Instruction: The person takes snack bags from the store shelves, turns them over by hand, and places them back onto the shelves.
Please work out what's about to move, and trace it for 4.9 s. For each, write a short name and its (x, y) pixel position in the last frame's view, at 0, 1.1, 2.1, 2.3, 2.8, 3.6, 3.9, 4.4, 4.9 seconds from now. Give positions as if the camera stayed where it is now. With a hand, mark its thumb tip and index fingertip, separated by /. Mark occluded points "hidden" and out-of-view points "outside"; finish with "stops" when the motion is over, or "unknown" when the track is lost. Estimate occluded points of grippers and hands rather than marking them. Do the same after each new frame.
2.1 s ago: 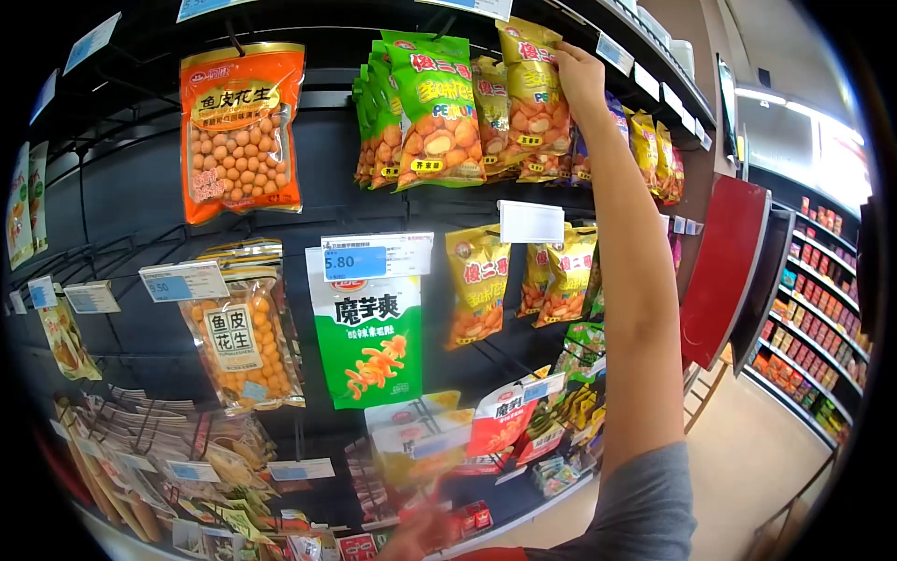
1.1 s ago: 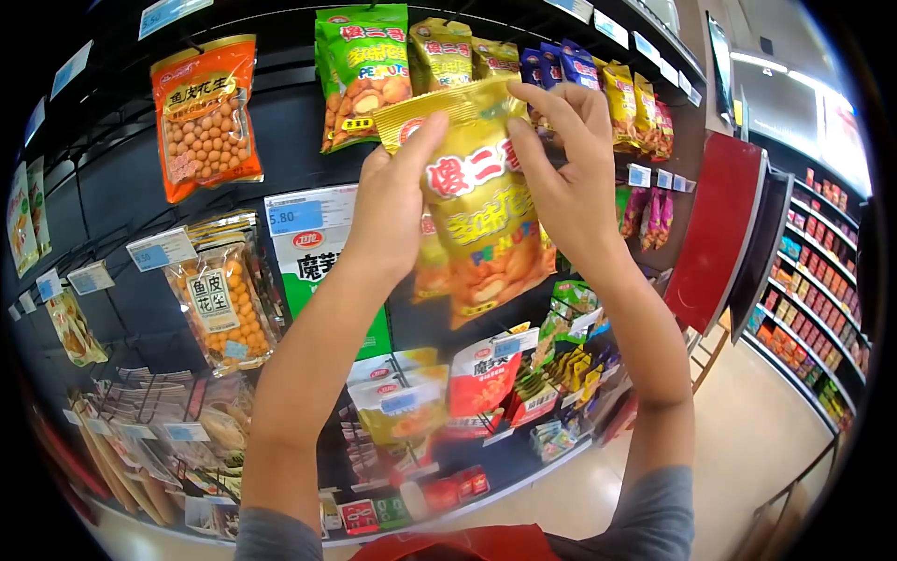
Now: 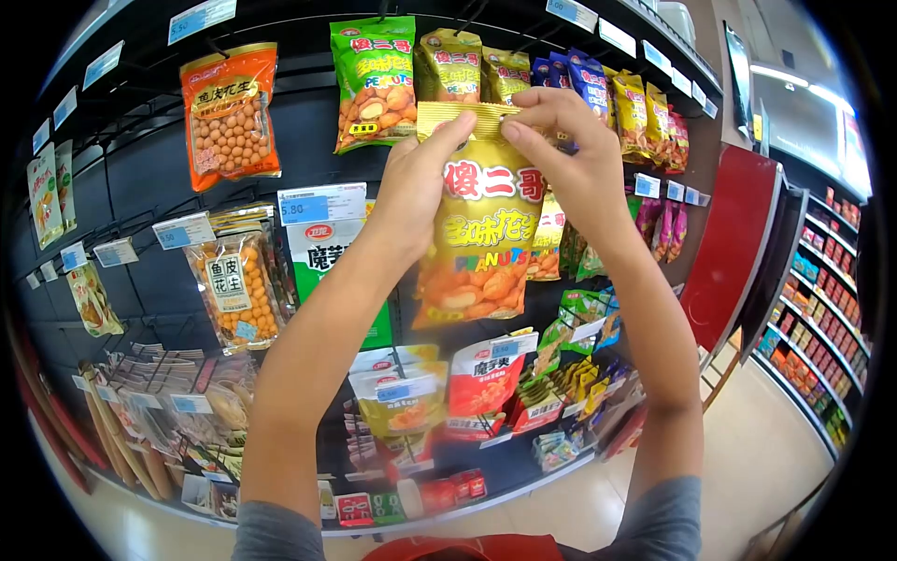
yellow peanut bag: (476, 213) (493, 56) (496, 54) (494, 71) (422, 81) hidden hidden hidden hidden
green peanut bag: (376, 81) (376, 81) (376, 81) (376, 81) (376, 81) (398, 62) (384, 59) (399, 38) (410, 30)
green peanut bag: (328, 88) (328, 88) (328, 88) (328, 88) (328, 88) (359, 87) (357, 76) stops
left hand: (467, 116)/(483, 122) (347, 145)/(340, 128) (347, 154)/(337, 135) (346, 154)/(336, 135) (324, 121)/(317, 103) (373, 153)/(375, 131) (399, 168)/(370, 116) (396, 190)/(384, 126) (393, 191)/(383, 137)
right hand: (517, 133)/(522, 126) (494, 2)/outside outside (487, 9)/(490, 10) (409, 33)/(420, 23) (383, 91)/(421, 45) (379, 96)/(407, 40) (422, 102)/(434, 81) (437, 91)/(445, 74)

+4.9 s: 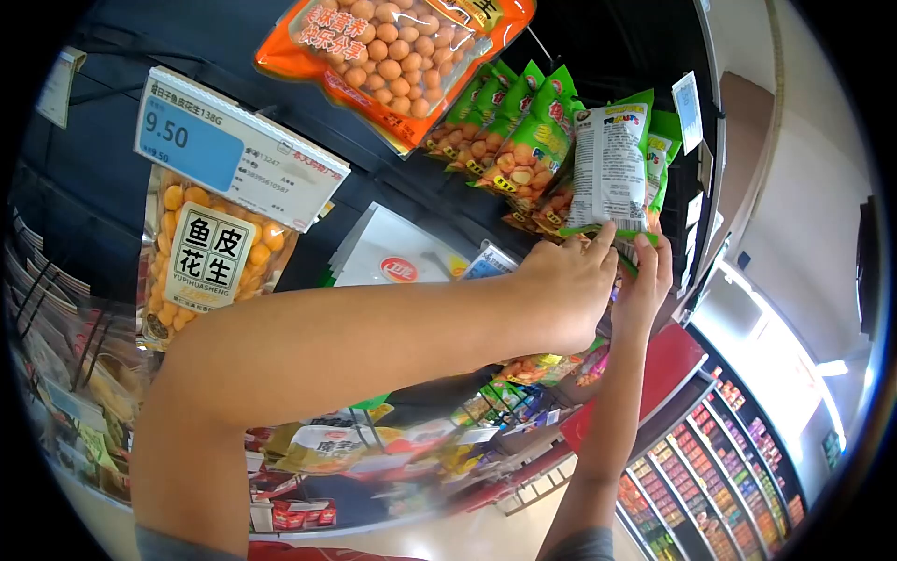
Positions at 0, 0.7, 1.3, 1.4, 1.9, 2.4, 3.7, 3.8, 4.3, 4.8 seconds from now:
green peanut bag: (534, 140) (534, 140) (534, 140) (534, 140) (534, 140) (534, 140) (540, 140) (540, 134) (557, 139) (553, 139)
left hand: (575, 317)/(596, 253) (576, 319)/(596, 251) (572, 320)/(595, 252) (572, 319)/(594, 252) (571, 321)/(590, 256) (584, 318)/(591, 262) (523, 193)/(503, 166) (523, 184)/(496, 157) (527, 211)/(529, 157) (522, 224)/(534, 166)

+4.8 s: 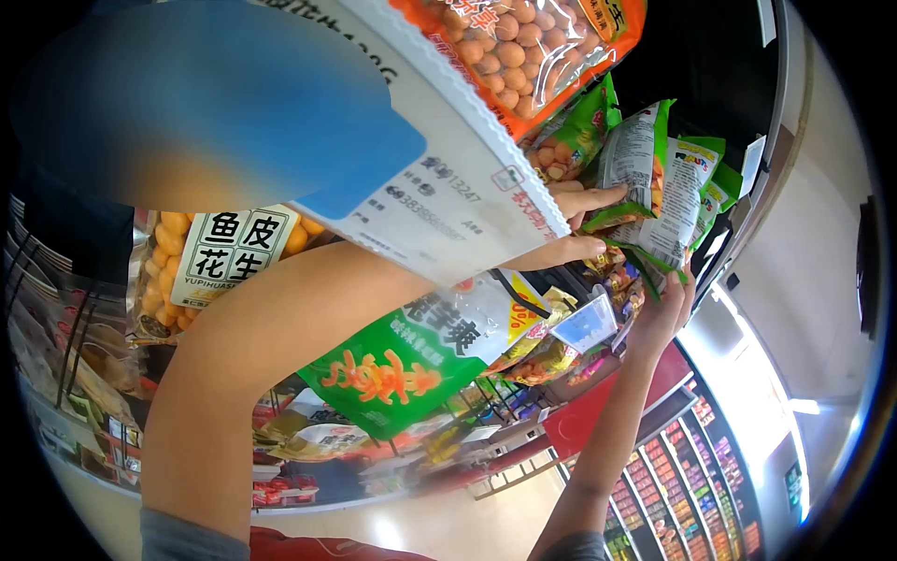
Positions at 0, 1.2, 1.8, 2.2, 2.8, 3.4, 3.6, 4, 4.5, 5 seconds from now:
green peanut bag: (715, 203) (715, 204) (682, 231) (643, 234) stops
green peanut bag: (681, 199) (680, 203) (652, 217) (652, 217) hidden hidden hidden hidden hidden hidden
green peanut bag: (631, 165) (632, 166) (605, 166) hidden hidden hidden hidden hidden hidden hidden
yellow peanut bag: (512, 343) (512, 343) (512, 343) (512, 343) (512, 343) (512, 343) (512, 343) (518, 341) (537, 362) (531, 359)
left hand: (592, 249)/(610, 190) (580, 248)/(598, 191) (584, 220)/(571, 181) (572, 196)/(563, 177) (560, 170)/(548, 166) (554, 178)/(534, 183) (556, 184)/(537, 189) (554, 176)/(539, 184) (536, 167)/(534, 170) (546, 173)/(544, 178)
right hand: (676, 277)/(681, 253) (677, 278)/(677, 253) (635, 288)/(658, 265) (731, 504)/(695, 525) (700, 551)/outside (630, 521)/(610, 530) (507, 406)/(535, 386) (494, 374)/(513, 350) (548, 389)/(520, 359) (544, 385)/(512, 357)

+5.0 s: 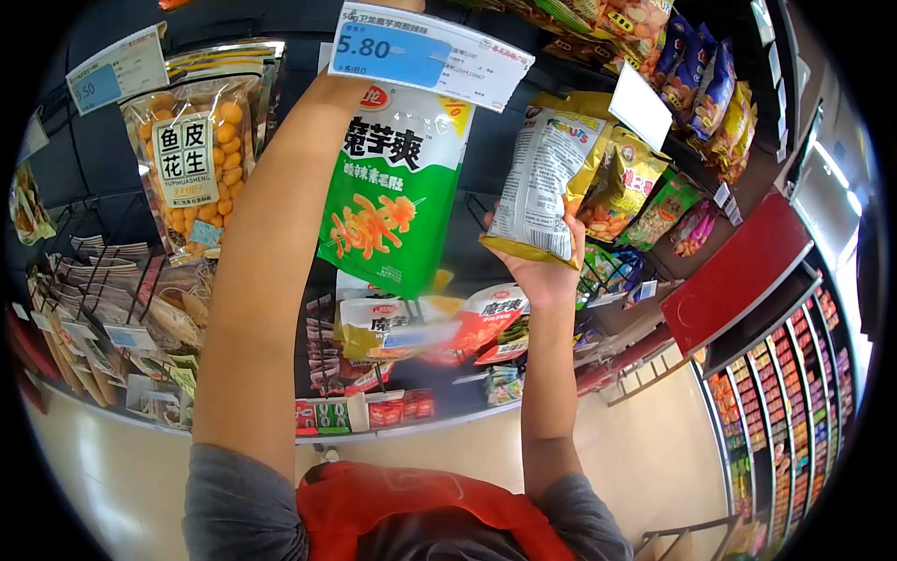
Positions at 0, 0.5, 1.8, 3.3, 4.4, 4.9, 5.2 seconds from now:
yellow peanut bag: (548, 182) (548, 183) (526, 167) stops
yellow peanut bag: (621, 187) (621, 187) (632, 208) (675, 242) stops
green pistachio bag: (660, 210) (660, 210) (660, 210) (660, 210) (660, 210) (664, 216) (696, 236)
left hand: outside outside outside outside (615, 268)/(628, 256) (658, 243)/(647, 227) (686, 261)/(675, 245)
right hand: (574, 214)/(526, 185) (573, 215)/(530, 187) (648, 230)/(620, 207) (608, 414)/(601, 412) (669, 317)/(665, 320) (667, 253)/(660, 236) (701, 274)/(693, 255)

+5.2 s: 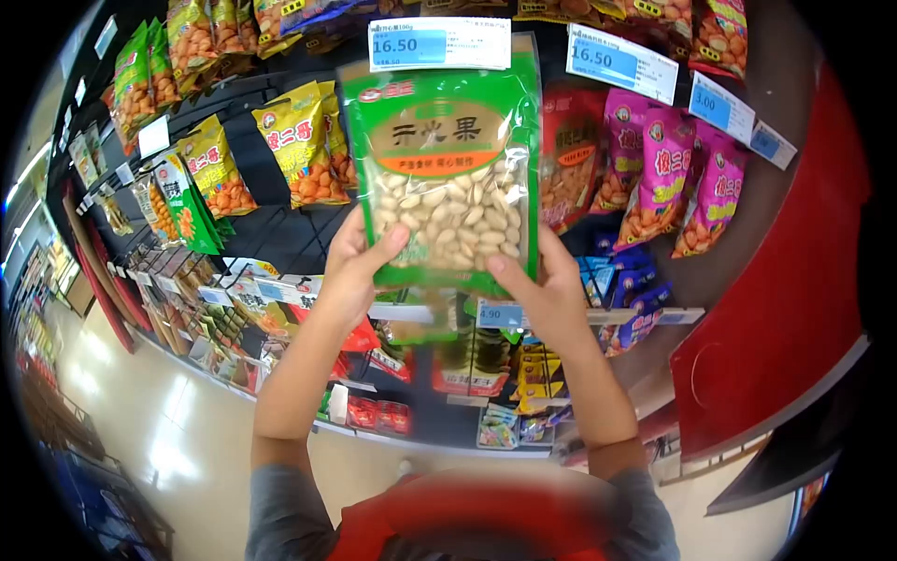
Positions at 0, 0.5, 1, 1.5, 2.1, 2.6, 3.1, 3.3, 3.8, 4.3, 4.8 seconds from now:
green pistachio bag: (446, 165) (368, 334) (383, 316) (378, 311) (382, 307) (386, 310) stops
left hand: (404, 226)/(402, 200) (368, 368)/(407, 332) (411, 332)/(452, 310) (410, 326)/(451, 301) (412, 326)/(456, 304) (412, 328)/(461, 309) stops
right hand: (492, 259)/(495, 215) (415, 448)/(393, 392) (423, 407)/(408, 394) (421, 416)/(410, 404) stops

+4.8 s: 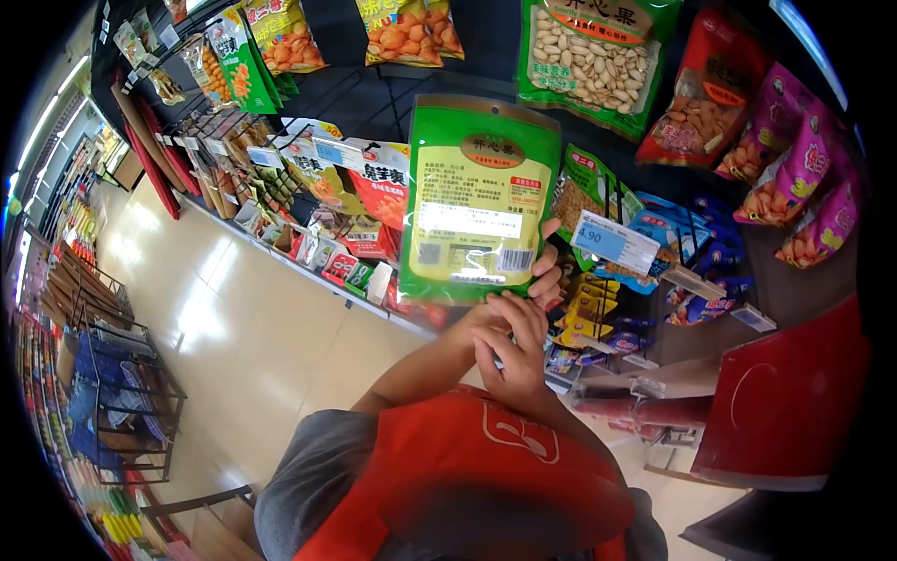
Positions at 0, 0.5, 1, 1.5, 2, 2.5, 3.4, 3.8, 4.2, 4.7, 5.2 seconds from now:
green pistachio bag: (479, 201) (480, 212) (469, 202) (467, 177) (452, 179) (436, 183) (294, 305) (296, 292) (304, 287) (308, 288) (305, 294)
green pistachio bag: (594, 53) (594, 53) (591, 31) (586, 36) (565, 37) (581, 51) (349, 236) (359, 228) (366, 230) (372, 237) (368, 243)
left hand: (494, 231)/(561, 222) (498, 238)/(529, 236) (431, 229)/(460, 199) (427, 221)/(446, 188) (408, 222)/(432, 192) (399, 227)/(419, 190) (370, 224)/(412, 197) (385, 215)/(419, 188) (393, 221)/(434, 198) (394, 221)/(433, 195) (388, 230)/(433, 199)
right hand: (484, 341)/(482, 329) (530, 325)/(525, 314) (604, 83)/(653, 60) (613, 84)/(637, 81) (594, 72)/(585, 70) (643, 92)/(623, 78) (386, 370)/(352, 345) (389, 358)/(372, 346) (390, 357)/(381, 344) (407, 362)/(398, 354) (410, 370)/(402, 357)

